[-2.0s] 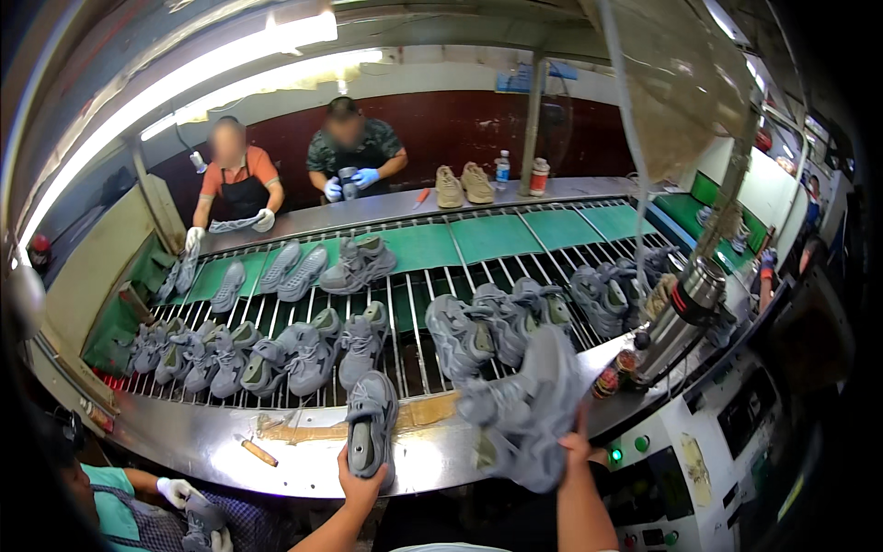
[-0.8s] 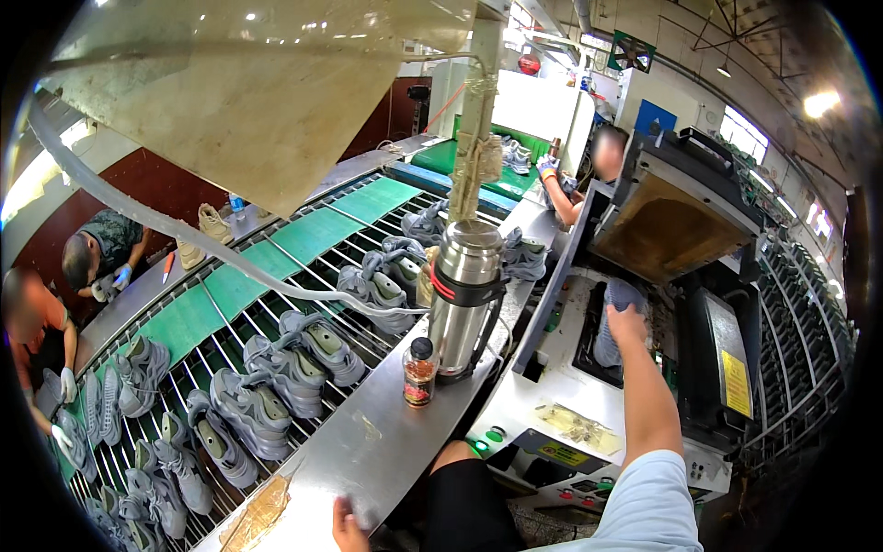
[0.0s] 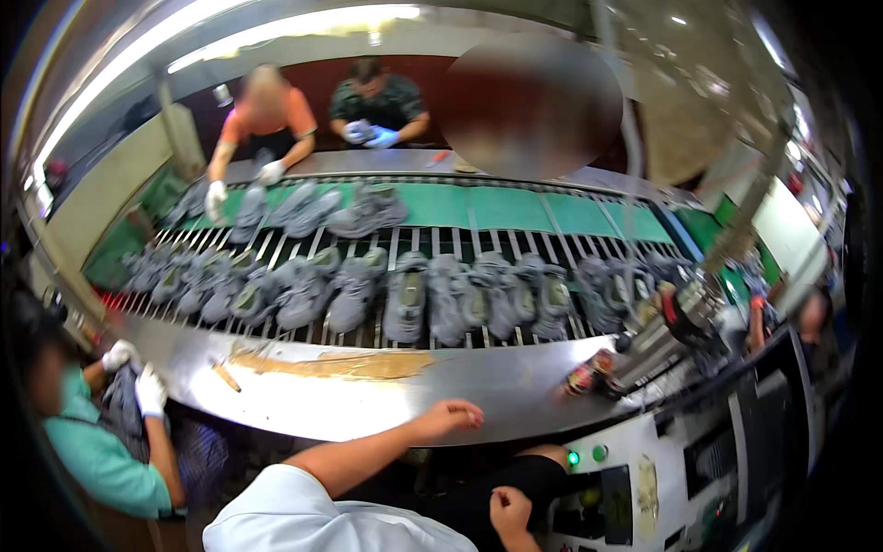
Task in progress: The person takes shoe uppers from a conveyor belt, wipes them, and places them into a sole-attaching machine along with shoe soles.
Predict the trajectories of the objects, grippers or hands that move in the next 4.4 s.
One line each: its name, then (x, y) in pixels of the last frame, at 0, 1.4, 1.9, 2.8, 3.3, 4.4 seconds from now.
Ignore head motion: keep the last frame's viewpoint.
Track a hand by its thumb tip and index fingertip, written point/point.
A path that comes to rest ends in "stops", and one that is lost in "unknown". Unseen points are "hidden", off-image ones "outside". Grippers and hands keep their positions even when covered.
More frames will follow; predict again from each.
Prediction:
grey sneaker: (366, 210) (382, 231) (504, 455) (510, 395) (510, 395) (530, 407)
left hand: (471, 417)/(481, 416) (362, 189)/(365, 182) (480, 434)/(482, 414) (416, 400)/(420, 404) (422, 400)/(424, 403) (350, 425)/(345, 395)
right hand: (496, 493)/(496, 491) (488, 415)/(492, 418) (528, 466)/(498, 453) outside unknown

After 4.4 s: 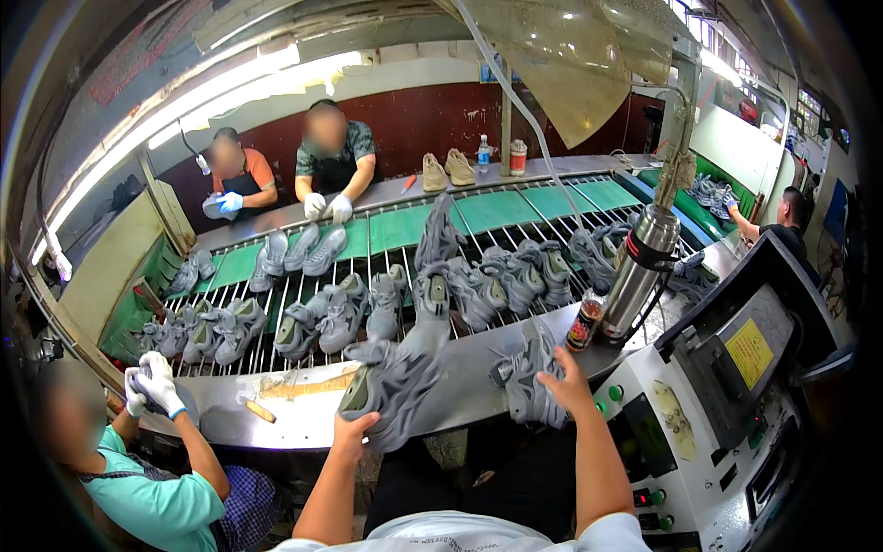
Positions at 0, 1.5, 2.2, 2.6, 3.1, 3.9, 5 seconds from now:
grey sneaker: hidden hidden (736, 348) (736, 348) (740, 344) (757, 386) (375, 334)
grey sneaker: (535, 375) (801, 447) (786, 457) (786, 457) hidden hidden hidden
grey sneaker: (393, 386) (378, 394) (402, 390) (402, 390) (395, 370) (412, 303) (432, 306)
left hand: (376, 419)/(366, 397) (373, 390)/(349, 388) (620, 528)/(615, 527) (626, 517)/(625, 518) (392, 417)/(372, 399) (429, 323)/(400, 313) (382, 351)/(354, 341)

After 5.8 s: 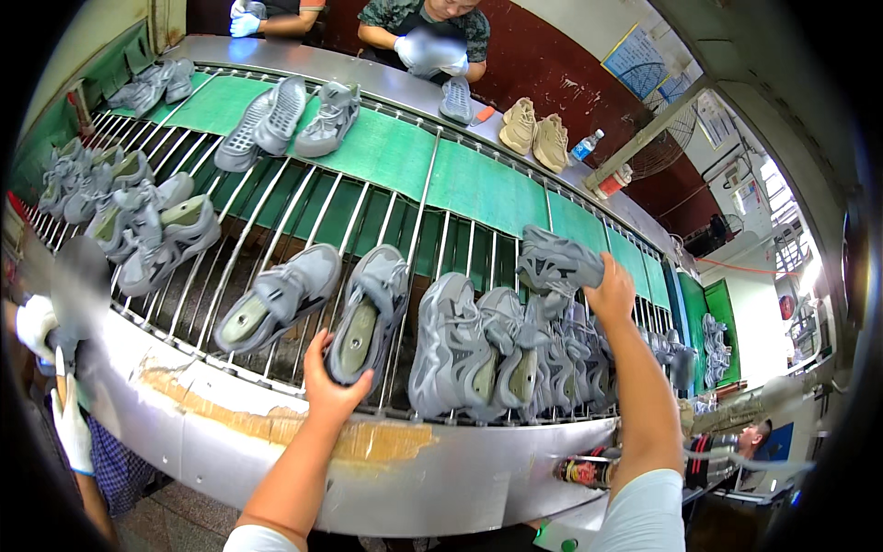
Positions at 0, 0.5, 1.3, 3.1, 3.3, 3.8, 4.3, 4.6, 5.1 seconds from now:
grey sneaker: (366, 315) (404, 318) stops
grey sneaker: hidden hidden hidden outside outside hidden outside outside (229, 543)
grey sneaker: (559, 262) outside outside hidden hidden hidden hidden hidden hidden
left hand: (367, 374)/(324, 333) (403, 492)/(414, 454) outside unknown
right hand: (591, 286)/(605, 256) outside/(706, 529) outside unknown

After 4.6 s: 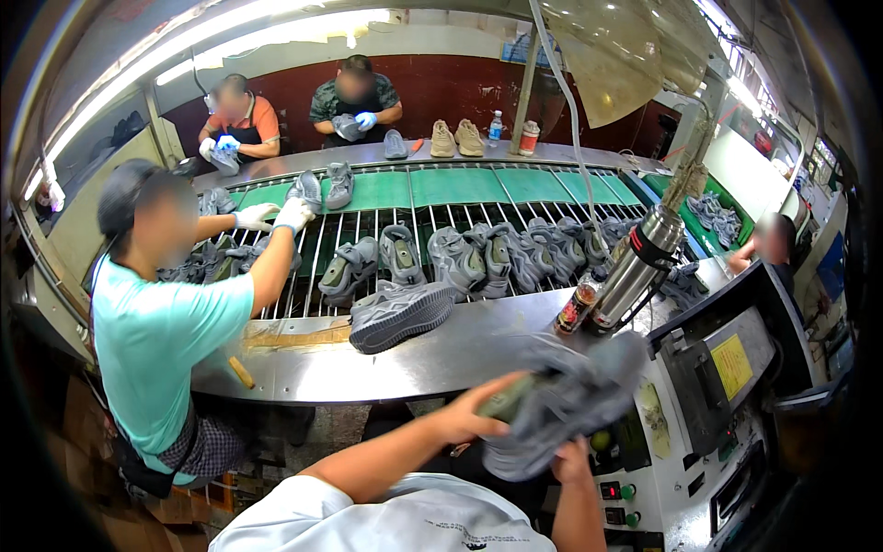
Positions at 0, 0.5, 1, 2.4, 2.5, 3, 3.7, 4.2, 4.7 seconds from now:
grey sneaker: (566, 403) (308, 397) (319, 377) (378, 338) stops
grey sneaker: (400, 317) (398, 307) (424, 344) (750, 489) (748, 486) (748, 486) hidden hidden hidden
left hand: (500, 432)/(521, 378) (297, 437)/(283, 401) (315, 408)/(298, 378) (550, 481)/(554, 480) (572, 512)/(572, 510) (560, 499)/(559, 500) outside outside outside
right hand: (559, 450)/(558, 420) (399, 315)/(435, 327) (460, 350)/(447, 347) (730, 510)/(740, 509) outside outside outside outside outside

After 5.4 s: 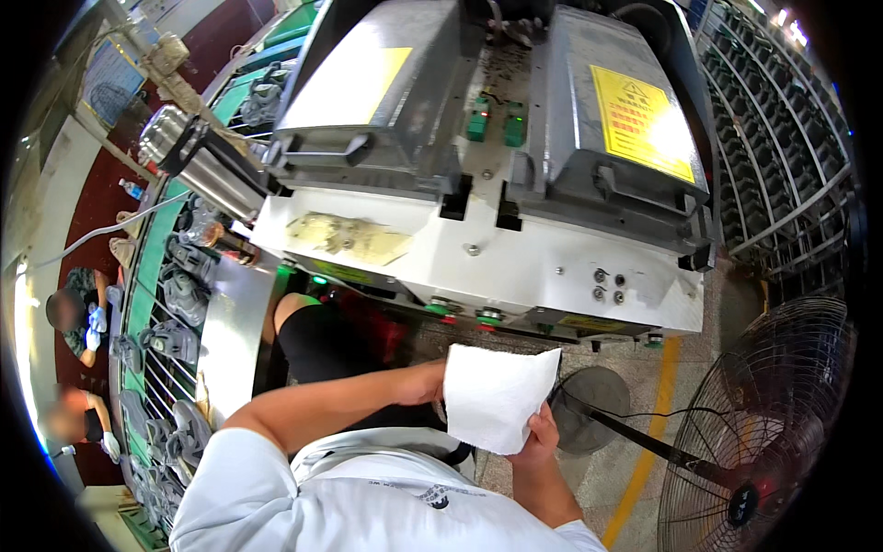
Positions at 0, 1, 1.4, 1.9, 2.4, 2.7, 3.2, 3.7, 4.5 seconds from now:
grey sneaker: (190, 431) (190, 431) (190, 431) (190, 431) (214, 451) (213, 449) (190, 410) (172, 368) (168, 371)
white paper tissue: (497, 396) hidden hidden hidden hidden hidden hidden hidden (146, 410)
left hand: (462, 373)/(484, 373) (348, 395)/(359, 388) (351, 395)/(360, 387) (278, 420)/(274, 414) (237, 481)/(218, 480) (238, 474)/(223, 474) (208, 424)/(196, 431) (192, 374)/(179, 391) (138, 415)/(150, 363)
right hand: (533, 420)/(514, 379) outside (182, 549)/outside outside unknown

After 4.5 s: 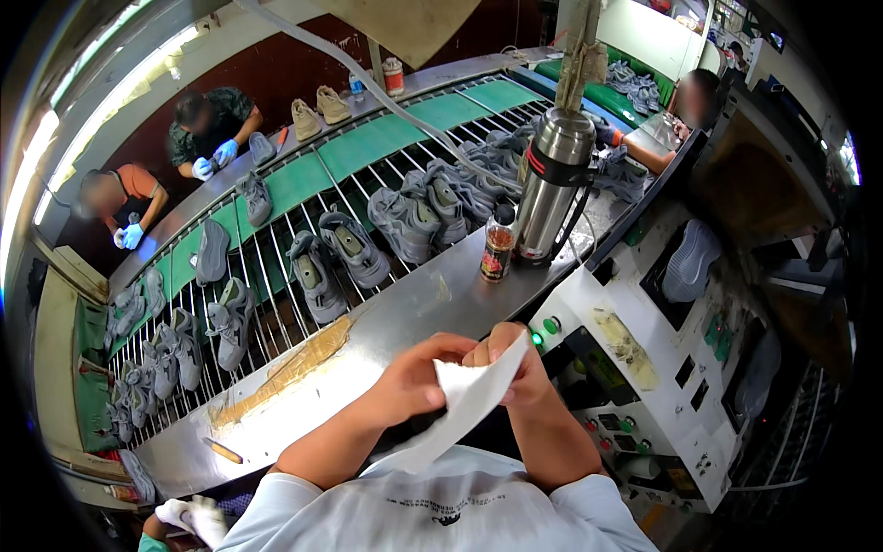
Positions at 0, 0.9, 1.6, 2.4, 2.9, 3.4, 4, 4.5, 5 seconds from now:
grey sneaker: (690, 261) (690, 261) (690, 261) (701, 249) (505, 319) (288, 336) (310, 293) (318, 285) (307, 271)
grey sneaker: (211, 253) (211, 253) (211, 253) (211, 253) (211, 253) (211, 253) (211, 261) (212, 253) (546, 340)
white paper tissue: (462, 400) (457, 435) (460, 419) (390, 417) (431, 427) (353, 373) (301, 329) (301, 327) (311, 328)
left hand: (447, 400)/(469, 342) (421, 387)/(444, 395) (417, 384)/(442, 391) (372, 409)/(384, 404) (433, 406)/(435, 363) (297, 354)/(271, 344) (314, 325)/(289, 309) (314, 324)/(290, 307) (307, 312)/(300, 307)
right hand: (500, 395)/(488, 357) (499, 406)/(482, 357) (508, 387)/(508, 331) (687, 252)/(717, 260) (533, 358)/(517, 322) (321, 385)/(302, 366) (212, 249)/(233, 239) (219, 227)/(221, 235) (584, 346)/(583, 297)

